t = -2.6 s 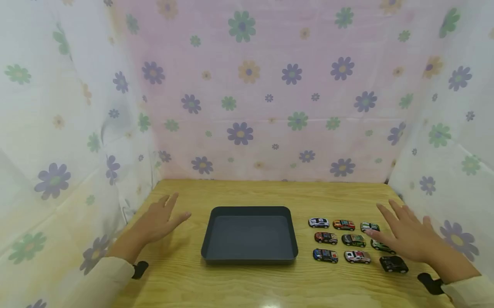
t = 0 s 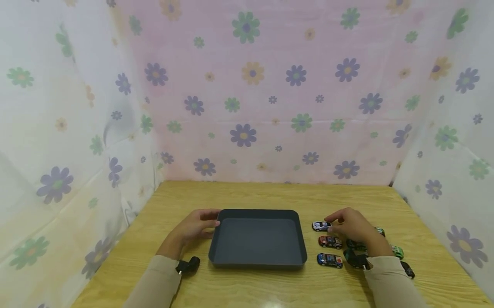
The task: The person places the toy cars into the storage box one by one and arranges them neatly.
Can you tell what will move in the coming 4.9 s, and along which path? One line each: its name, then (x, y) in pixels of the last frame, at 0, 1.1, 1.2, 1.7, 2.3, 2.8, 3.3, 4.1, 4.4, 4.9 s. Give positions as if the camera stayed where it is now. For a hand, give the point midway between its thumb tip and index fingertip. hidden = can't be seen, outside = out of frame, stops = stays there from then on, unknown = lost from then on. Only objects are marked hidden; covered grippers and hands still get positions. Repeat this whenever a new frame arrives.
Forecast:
white and blue toy car: (322, 226) (320, 221) (318, 219) (305, 211) (285, 209) (271, 213) (259, 219) (243, 222) (238, 222) (237, 222)
right hand: (321, 224) (319, 220) (317, 219) (304, 212) (283, 210) (269, 213) (257, 220) (241, 224) (237, 224) (236, 224)

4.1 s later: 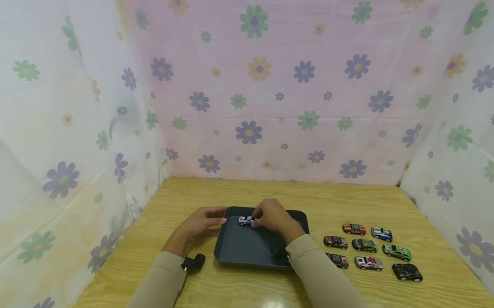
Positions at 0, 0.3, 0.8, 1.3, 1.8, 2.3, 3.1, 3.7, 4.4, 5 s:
right hand: (246, 222) (241, 222) (240, 222) (246, 218) (260, 209) (279, 207) (313, 215) (326, 229) (328, 239) (328, 240)

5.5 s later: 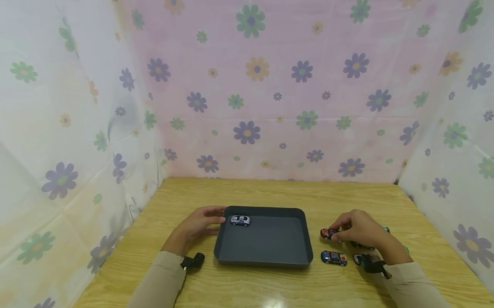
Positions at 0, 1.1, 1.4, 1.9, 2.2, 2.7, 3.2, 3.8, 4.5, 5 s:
red and black toy car: (331, 234) (307, 223) (300, 223) (284, 222) (276, 225) (262, 226) (252, 226) (243, 228) (239, 228) (238, 231)
right hand: (324, 233) (301, 224) (294, 224) (278, 224) (269, 226) (255, 227) (245, 227) (237, 229) (232, 229) (232, 232)

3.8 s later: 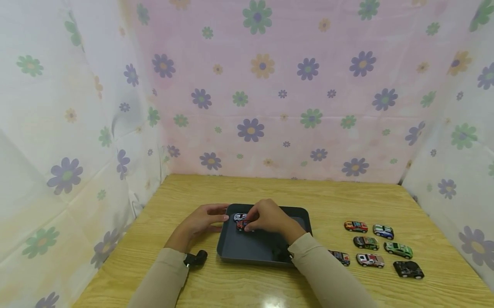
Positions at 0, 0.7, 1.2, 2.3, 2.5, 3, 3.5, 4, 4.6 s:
right hand: (240, 227) (235, 227) (235, 230) (243, 224) (250, 222) (274, 221) (303, 228) (329, 239) (335, 247)

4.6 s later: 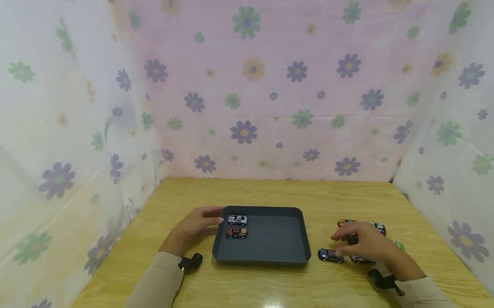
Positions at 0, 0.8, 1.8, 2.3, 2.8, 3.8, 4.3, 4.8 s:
blue and black toy car: (330, 255) (329, 254) (326, 245) (317, 240) (297, 235) (264, 233) (253, 237) (245, 244)
right hand: (328, 245) (328, 255) (324, 245) (313, 240) (295, 236) (261, 234) (250, 238) (242, 243)

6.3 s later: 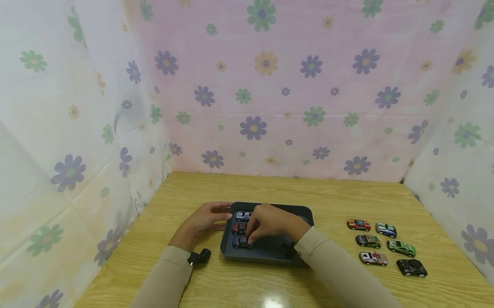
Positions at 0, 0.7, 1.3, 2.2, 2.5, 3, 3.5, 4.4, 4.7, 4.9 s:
orange and red toy car: (358, 224) (358, 224) (358, 224) (358, 225) (358, 225) (355, 225) (355, 224) (355, 217) (351, 213) (345, 210)
right hand: (242, 241) (277, 222) (325, 209) (356, 221) (355, 224) (353, 225) (354, 225) (352, 219) (347, 214) (341, 212)

